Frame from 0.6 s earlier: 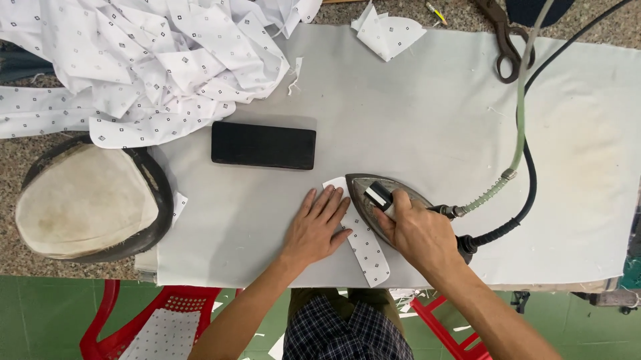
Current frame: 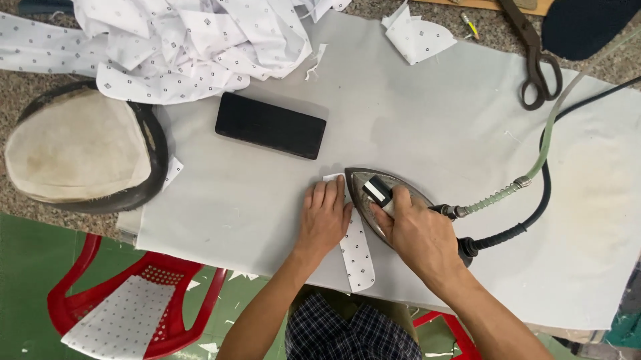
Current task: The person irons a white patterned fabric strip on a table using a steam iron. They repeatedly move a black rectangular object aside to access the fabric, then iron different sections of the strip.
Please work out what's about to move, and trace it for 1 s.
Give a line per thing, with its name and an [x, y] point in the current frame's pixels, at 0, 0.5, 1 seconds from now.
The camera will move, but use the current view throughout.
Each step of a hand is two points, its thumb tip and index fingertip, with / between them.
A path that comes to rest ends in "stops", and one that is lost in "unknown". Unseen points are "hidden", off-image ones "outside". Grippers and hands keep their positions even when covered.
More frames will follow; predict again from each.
steam iron: [403, 208] [405, 199] [412, 188]
right hand: [377, 207]/[398, 197] [381, 203]/[402, 189] [373, 200]/[412, 190]

